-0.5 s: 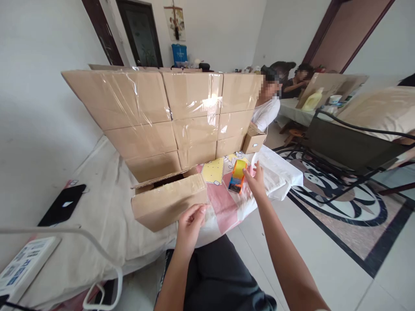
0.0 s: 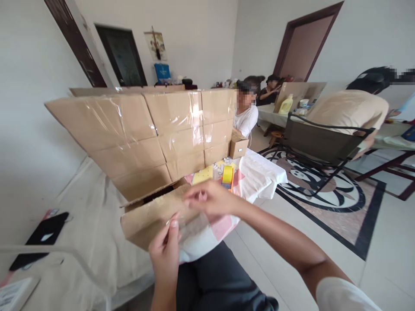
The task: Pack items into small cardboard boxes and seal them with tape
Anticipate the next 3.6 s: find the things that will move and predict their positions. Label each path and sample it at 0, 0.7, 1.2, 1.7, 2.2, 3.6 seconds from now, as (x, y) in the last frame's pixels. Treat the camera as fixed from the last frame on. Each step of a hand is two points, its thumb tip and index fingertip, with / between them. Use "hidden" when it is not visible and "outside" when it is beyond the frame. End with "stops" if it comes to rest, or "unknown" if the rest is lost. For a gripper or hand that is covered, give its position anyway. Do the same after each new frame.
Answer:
small cardboard box: (156, 216) (156, 216) (173, 204) (168, 203) (169, 200) (176, 196)
strip of clear tape: (184, 216) (178, 240) (190, 199) (176, 191) (182, 188) (182, 188)
left hand: (174, 220)/(176, 214) (170, 223)/(166, 215) (167, 202)/(154, 182) (175, 212)/(168, 188) (175, 212)/(176, 195) (165, 222)/(171, 200)
right hand: (186, 198)/(184, 199) (180, 228)/(180, 230) (196, 195)/(196, 199) (175, 179)/(175, 183) (203, 156)/(203, 151) (198, 194)/(196, 190)

